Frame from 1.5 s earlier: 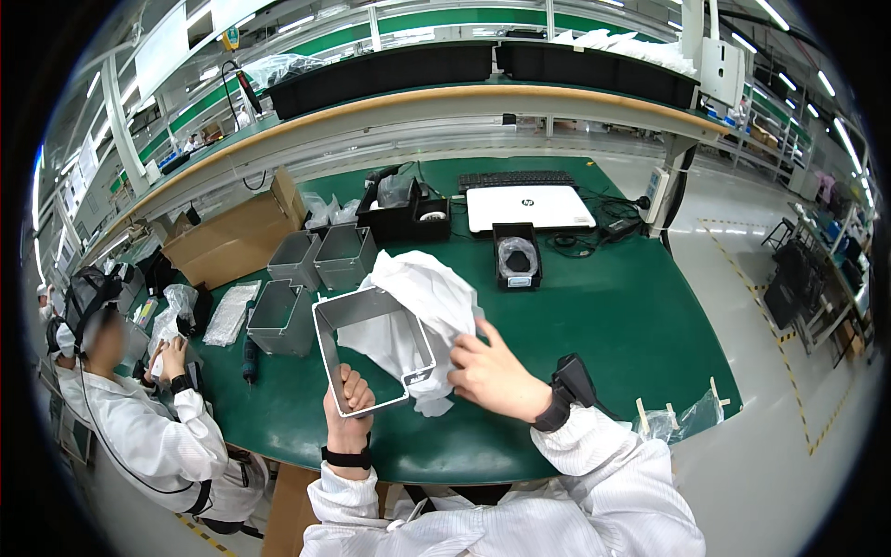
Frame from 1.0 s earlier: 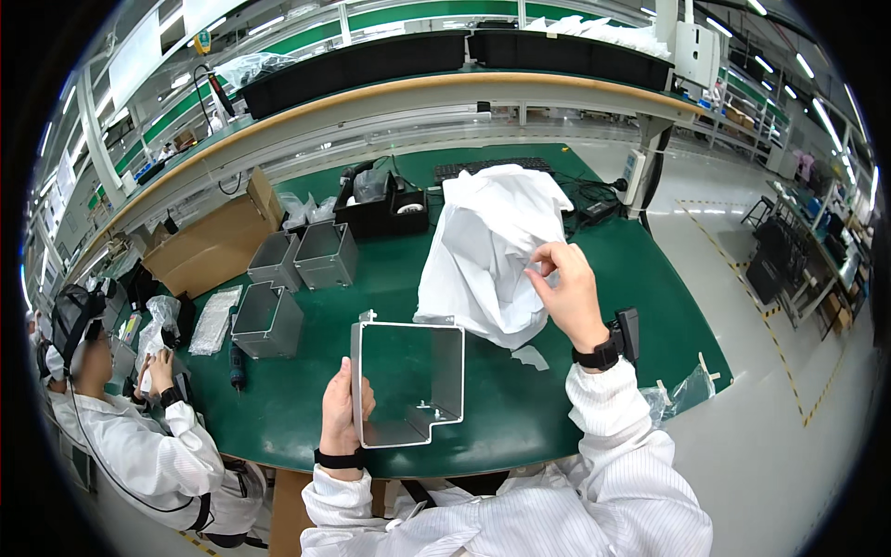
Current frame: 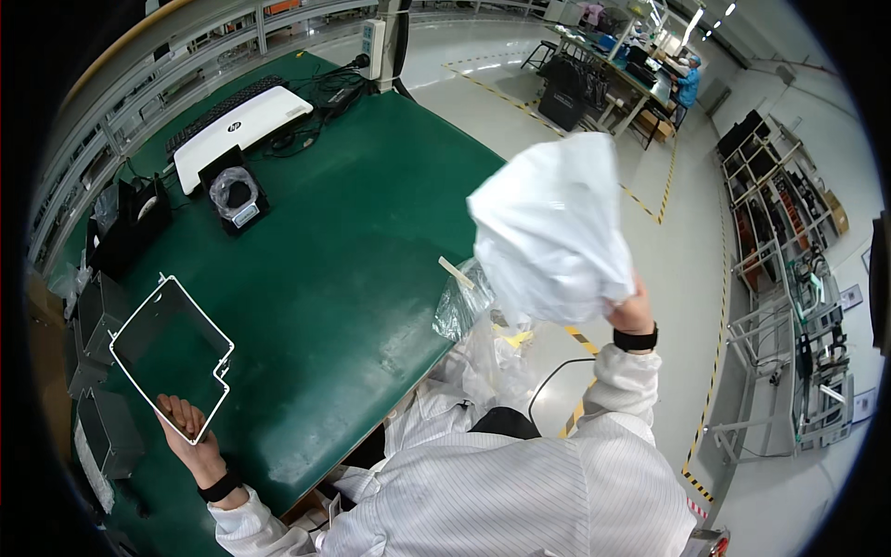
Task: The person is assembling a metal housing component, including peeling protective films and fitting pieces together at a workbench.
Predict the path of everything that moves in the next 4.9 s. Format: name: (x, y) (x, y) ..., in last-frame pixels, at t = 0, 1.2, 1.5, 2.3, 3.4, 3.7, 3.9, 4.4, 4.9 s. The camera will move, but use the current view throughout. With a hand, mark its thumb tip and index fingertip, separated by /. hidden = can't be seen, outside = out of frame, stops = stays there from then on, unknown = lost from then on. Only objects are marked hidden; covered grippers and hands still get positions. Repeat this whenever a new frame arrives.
silver metal housing: (170, 359) (192, 354) (205, 350) (202, 389) (233, 341) (233, 339) (234, 345) (242, 353) (237, 353)
left hand: (154, 397)/(167, 406) (158, 388)/(179, 405) (161, 390)/(179, 393) (133, 408)/(153, 391) (177, 372)/(186, 349) (202, 353)/(185, 344) stops
right hand: (594, 300)/(591, 259) (462, 357)/(461, 349) (583, 290)/(579, 280) (241, 382)/(164, 281) (265, 383)/(244, 296) (276, 207)/(273, 191) (267, 178)/(262, 160) (252, 197)/(256, 197) (250, 200)/(251, 199)

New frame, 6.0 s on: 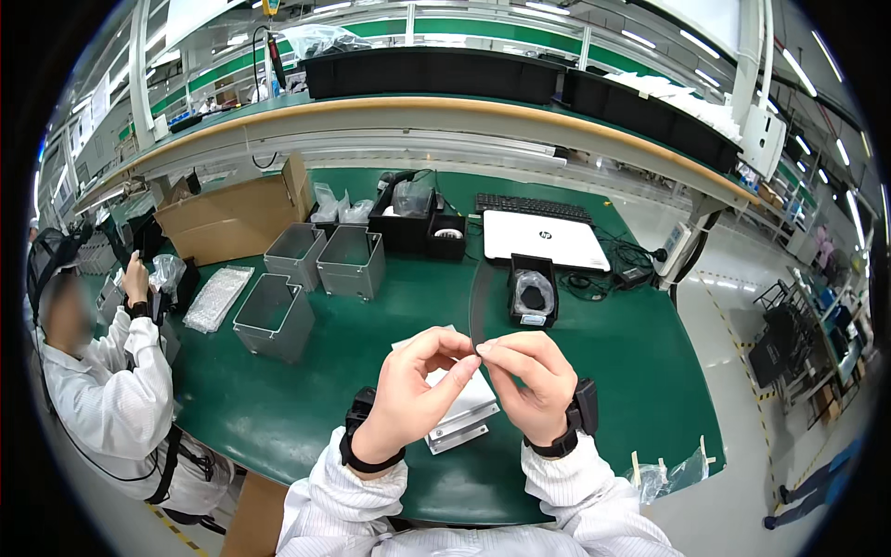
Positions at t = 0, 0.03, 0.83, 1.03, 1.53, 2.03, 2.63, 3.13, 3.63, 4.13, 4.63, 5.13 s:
black adhesive strip: (479, 304) (472, 306) (452, 311) (455, 308) (470, 301) (469, 303) (473, 306) (452, 317) (442, 319) (449, 321) (436, 317) (447, 321)
right hand: (487, 358)/(487, 347) (486, 358)/(485, 346) (481, 363)/(468, 343) (482, 365)/(468, 343) unknown

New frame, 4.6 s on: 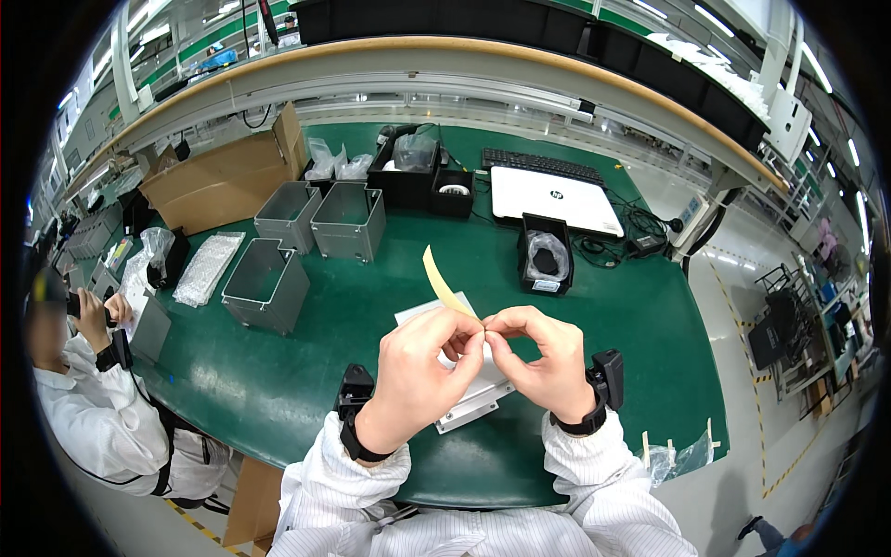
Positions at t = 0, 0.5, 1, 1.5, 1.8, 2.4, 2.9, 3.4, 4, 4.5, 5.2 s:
black adhesive strip: (443, 288) (455, 292) (489, 353) (495, 380) (506, 441) (729, 544) (693, 535) (676, 481) (550, 470) (568, 414) (518, 337)
yellow backing paper strip: (441, 287) (454, 291) (467, 340) (484, 404) (493, 439) (634, 499) hidden hidden hidden hidden hidden
left hand: (477, 337)/(473, 333) (480, 346)/(477, 340) (465, 365)/(465, 362) (479, 369)/(477, 374) (502, 413)/(491, 416) (606, 493)/(600, 490) (638, 498)/(646, 495) (665, 485)/(675, 465) (566, 453)/(552, 447) (478, 464)/(497, 448) (472, 435)/(468, 424)
right hand: (491, 335)/(495, 322) (489, 344)/(497, 327) (498, 358)/(504, 339) (511, 397)/(499, 379) (523, 445)/(527, 431) (731, 540)/(741, 540) (695, 532)/(704, 531) (696, 484)/(691, 479) (588, 448)/(597, 426) (601, 397)/(605, 393) (522, 329)/(525, 331)

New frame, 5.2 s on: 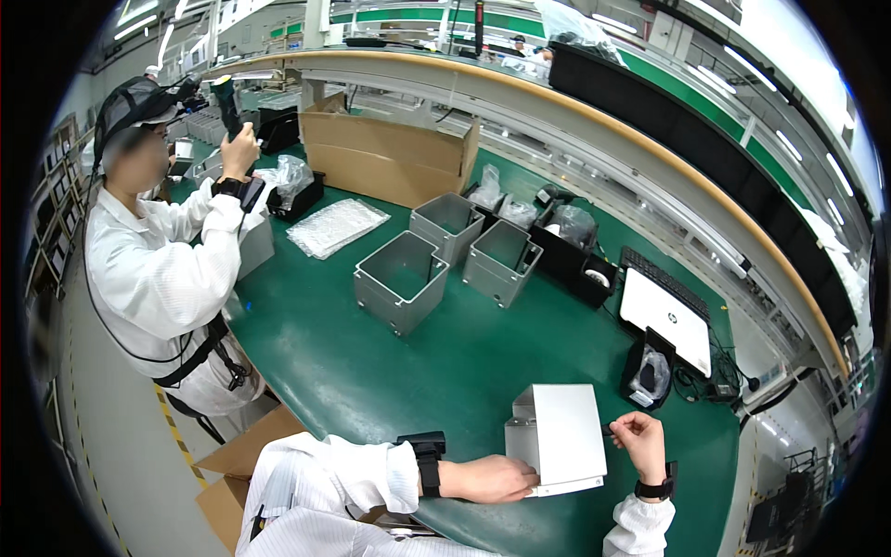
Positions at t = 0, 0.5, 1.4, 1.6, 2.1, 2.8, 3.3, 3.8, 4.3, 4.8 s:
black adhesive strip: (607, 430) (528, 436) (525, 438) (523, 435) (523, 428) (523, 434) (524, 436) stops
left hand: (528, 496)/(527, 485) (488, 443)/(498, 435) (502, 451)/(515, 446) (502, 443)/(514, 439) (498, 436)/(513, 429) (504, 440)/(513, 431) (502, 437)/(510, 429) (507, 439)/(510, 434) stops
right hand: (611, 424)/(613, 427) (568, 418)/(561, 417) (572, 425)/(570, 420) (573, 422)/(572, 418) (569, 421)/(571, 421) (577, 420)/(577, 423) (576, 426)/(577, 426) (581, 423)/(579, 425) (586, 432)/(585, 429) (587, 432)/(585, 429)

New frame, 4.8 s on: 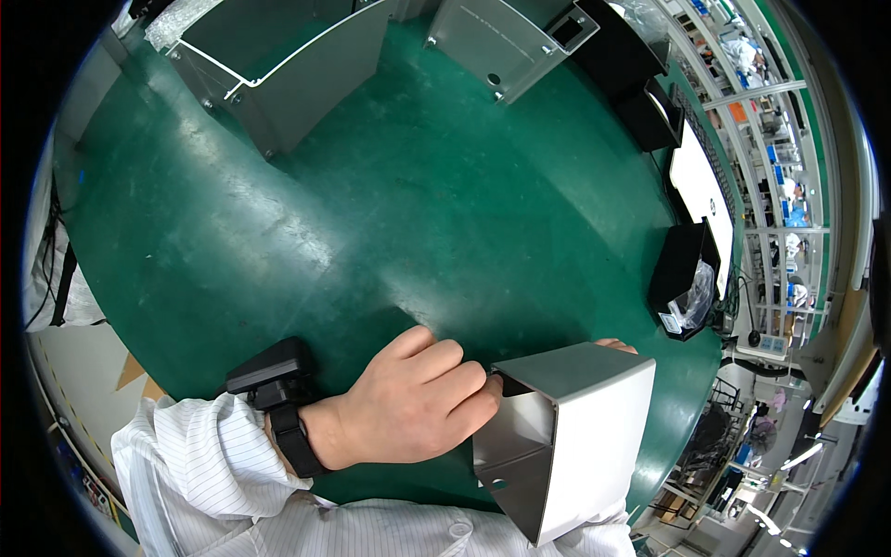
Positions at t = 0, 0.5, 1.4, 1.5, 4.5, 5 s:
black adhesive strip: (512, 386) (531, 382) hidden hidden hidden hidden
left hand: (481, 394)/(489, 389) (479, 387)/(496, 384) (486, 405)/(509, 382) (486, 406)/(509, 382) (495, 410)/(512, 383) (493, 413)/(517, 387)
right hand: (600, 386)/(595, 369) (593, 365)/(599, 365) (606, 367)/(618, 360) (607, 366)/(619, 359) unknown

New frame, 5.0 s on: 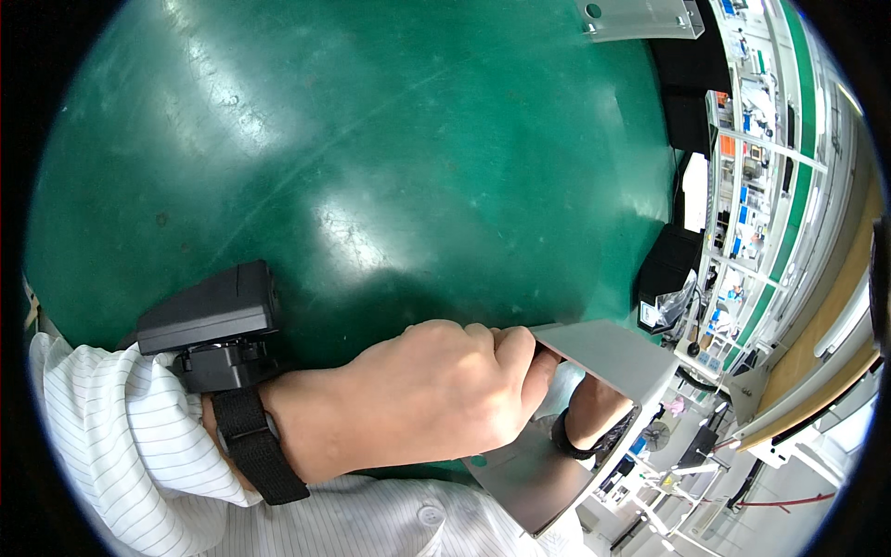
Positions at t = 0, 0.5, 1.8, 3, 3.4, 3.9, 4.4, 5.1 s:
left hand: (490, 383)/(521, 355) (499, 371)/(540, 343) (519, 362)/(531, 339) (501, 363)/(553, 339) (504, 365)/(553, 345) (505, 365)/(555, 341) (507, 366)/(550, 344) (499, 365)/(539, 350)

